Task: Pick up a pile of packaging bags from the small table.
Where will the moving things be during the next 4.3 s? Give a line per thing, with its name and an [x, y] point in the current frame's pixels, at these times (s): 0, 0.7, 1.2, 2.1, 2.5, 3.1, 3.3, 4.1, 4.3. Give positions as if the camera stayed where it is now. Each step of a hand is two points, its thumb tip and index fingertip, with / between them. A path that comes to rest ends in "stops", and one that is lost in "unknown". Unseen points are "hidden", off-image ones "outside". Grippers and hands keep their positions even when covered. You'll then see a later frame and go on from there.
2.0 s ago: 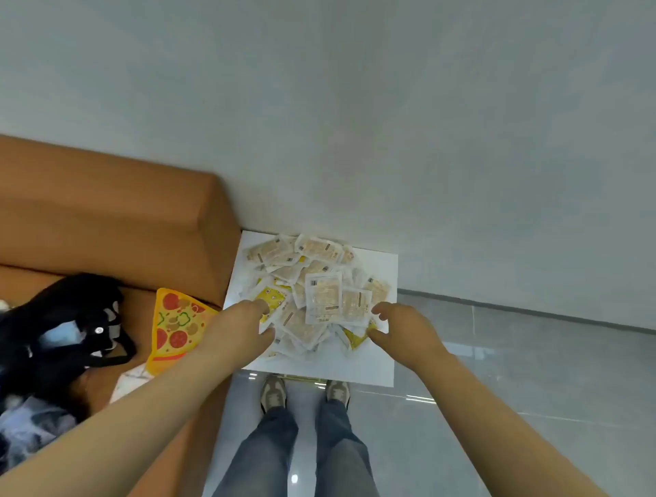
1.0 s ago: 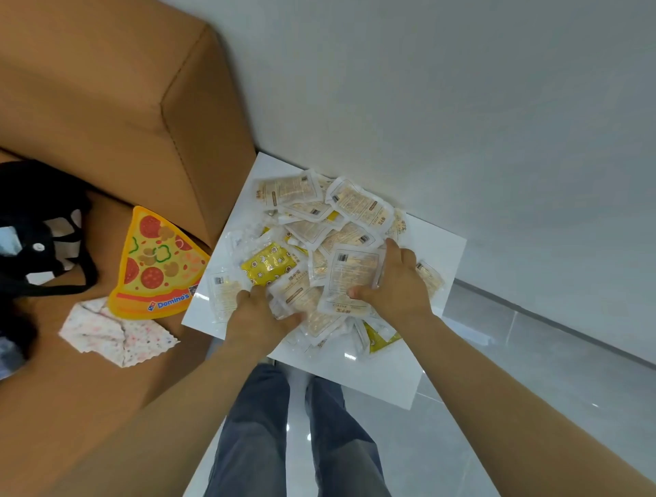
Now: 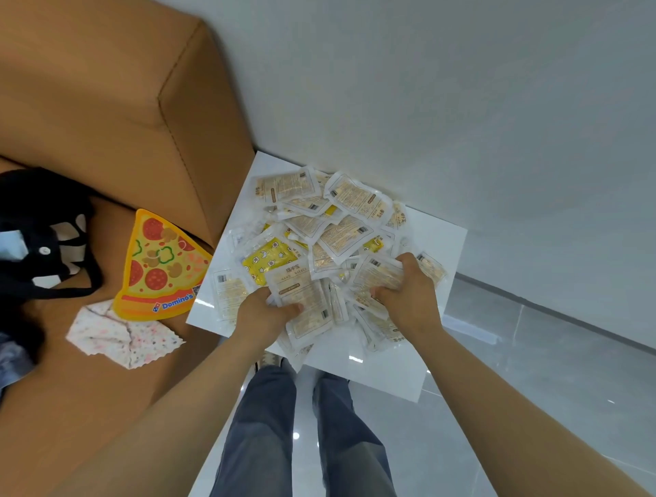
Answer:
bunch of white and yellow packets: [299, 303] [270, 294] [231, 286] hidden hidden hidden hidden hidden hidden
bunch of white and yellow packets: [375, 290] [402, 273] [639, 354] hidden hidden hidden hidden hidden hidden
left hand: [301, 303]/[291, 291] [268, 298]/[261, 281] [236, 274]/[239, 229] unknown
right hand: [373, 287]/[389, 264] [404, 273]/[412, 255] [604, 333]/outside unknown

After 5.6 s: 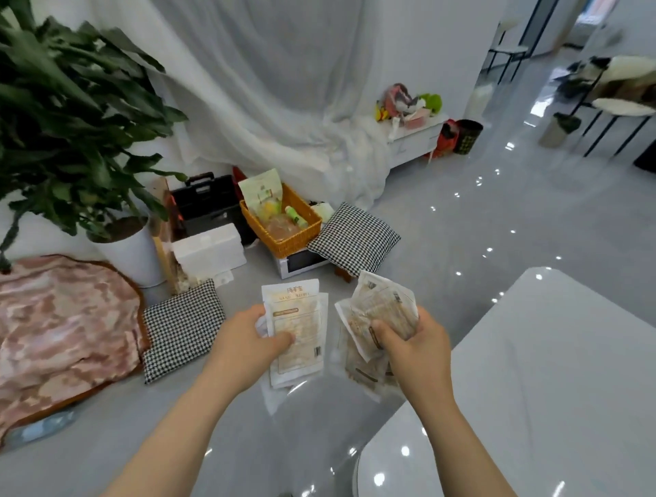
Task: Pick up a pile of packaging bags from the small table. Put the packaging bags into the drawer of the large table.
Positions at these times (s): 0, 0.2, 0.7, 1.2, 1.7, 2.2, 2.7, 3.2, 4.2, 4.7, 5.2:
bunch of white and yellow packets: [295, 333] [315, 287] [374, 213] [415, 172] [470, 173] [519, 173] [547, 220] [508, 288] [489, 332] stops
bunch of white and yellow packets: [376, 324] [379, 285] [426, 215] [451, 177] [495, 177] [553, 182] [546, 214] [504, 281] [452, 305] [436, 309] [427, 319]
left hand: [292, 332]/[293, 309] [311, 281]/[314, 262] [374, 204]/[379, 195] [415, 165]/[424, 160] [470, 169]/[480, 160] [521, 166]/[531, 164] [553, 210]/[561, 214] [514, 281]/[522, 287] [495, 325]/[514, 328] [449, 317]/[455, 324] [440, 342]/[454, 353]
right hand: [376, 323]/[382, 310] [378, 282]/[385, 271] [428, 211]/[433, 203] [455, 180]/[459, 173] [499, 189]/[505, 179] [557, 196]/[566, 189] [543, 230]/[552, 223] [502, 294]/[506, 291] [453, 318]/[456, 319] [436, 322]/[439, 322] [429, 330]/[432, 337]

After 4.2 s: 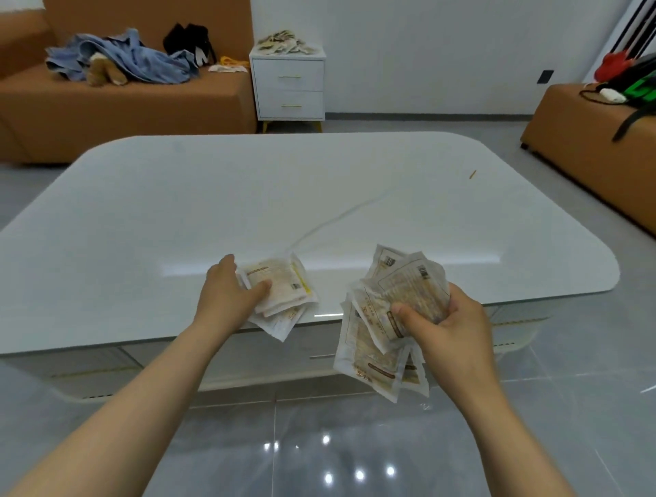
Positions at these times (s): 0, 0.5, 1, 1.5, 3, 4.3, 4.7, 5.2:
bunch of white and yellow packets: [279, 291] [275, 293] [275, 293] [275, 293] [275, 293] [297, 295] [287, 365] [320, 417]
bunch of white and yellow packets: [392, 316] [408, 344] [421, 354] [428, 353] [389, 382] [399, 399] stops
wide white drawer: [313, 350] [313, 350] [318, 341] [324, 386] [329, 449] stops
left hand: [268, 280]/[241, 259] [310, 381]/[313, 357] [334, 377]/[329, 344] [354, 443]/[341, 389] [324, 478]/[287, 473] [293, 324]/[305, 290] [285, 371]/[305, 361] [305, 405]/[304, 405]
right hand: [395, 303]/[402, 289] [418, 344]/[420, 332] [433, 352]/[436, 332] [446, 350]/[448, 334] [400, 386]/[397, 376] [372, 386]/[364, 355] [332, 394]/[335, 325] [359, 411]/[363, 418]

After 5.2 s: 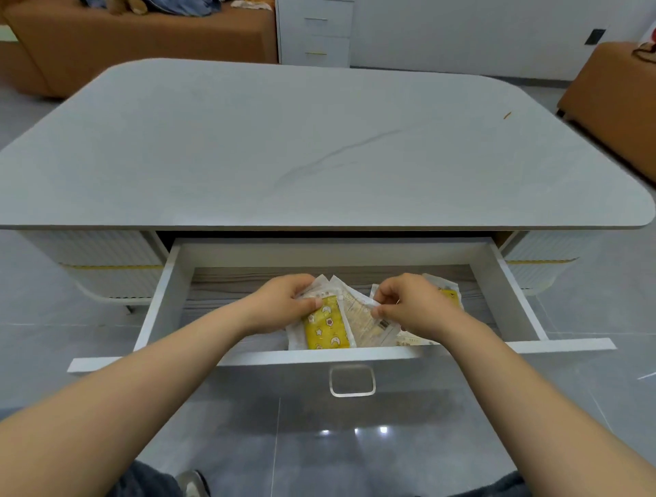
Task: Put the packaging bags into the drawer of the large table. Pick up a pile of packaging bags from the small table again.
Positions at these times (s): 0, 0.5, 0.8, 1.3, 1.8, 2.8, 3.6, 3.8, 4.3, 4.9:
left hand: [322, 298]/[320, 301] [315, 308]/[313, 278] [334, 273]/[338, 247] outside unknown
right hand: [374, 310]/[377, 315] [391, 304]/[388, 282] [405, 268]/[399, 249] outside unknown

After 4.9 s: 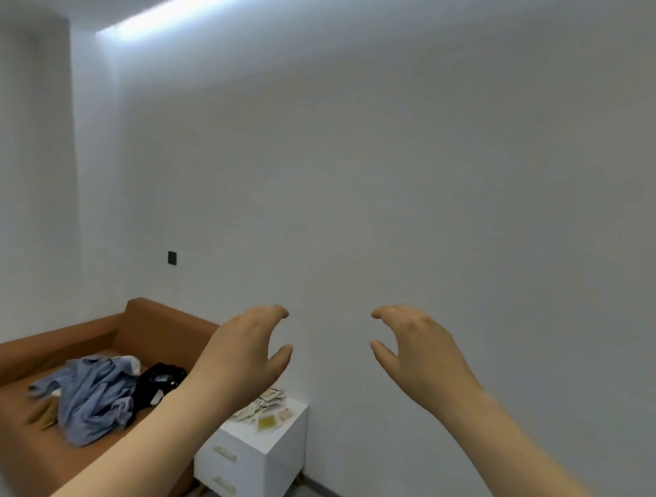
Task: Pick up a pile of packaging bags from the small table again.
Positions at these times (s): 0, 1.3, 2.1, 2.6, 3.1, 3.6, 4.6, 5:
left hand: [294, 334]/[291, 299] [253, 299]/[252, 291] [245, 327]/[245, 326] [253, 354]/[247, 353] [258, 381]/[252, 376] [259, 380]/[254, 383] [251, 373]/[254, 376] [252, 378]/[254, 382]
right hand: [370, 332]/[368, 303] [280, 298]/[281, 291] [270, 327]/[273, 325] [270, 349]/[272, 349] [271, 373]/[273, 372] [268, 381]/[272, 379] [273, 378]/[269, 377] [267, 380]/[278, 383]

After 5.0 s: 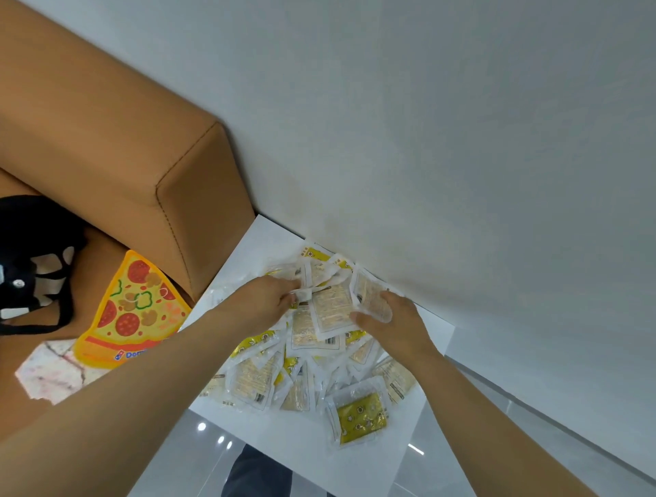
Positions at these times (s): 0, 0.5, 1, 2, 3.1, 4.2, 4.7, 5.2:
bunch of white and yellow packets: [294, 279] [304, 280] [313, 273] [311, 280] [312, 279] hidden hidden hidden
bunch of white and yellow packets: [351, 300] [347, 296] [361, 291] [388, 298] [417, 309] hidden hidden hidden
left hand: [294, 291]/[300, 281] [322, 318]/[301, 282] [308, 309]/[298, 281] [288, 309]/[293, 290] [289, 313]/[286, 295] unknown
right hand: [351, 312]/[379, 286] [333, 312]/[367, 280] [349, 301]/[357, 295] [379, 321]/[387, 312] [413, 334]/[420, 328] unknown

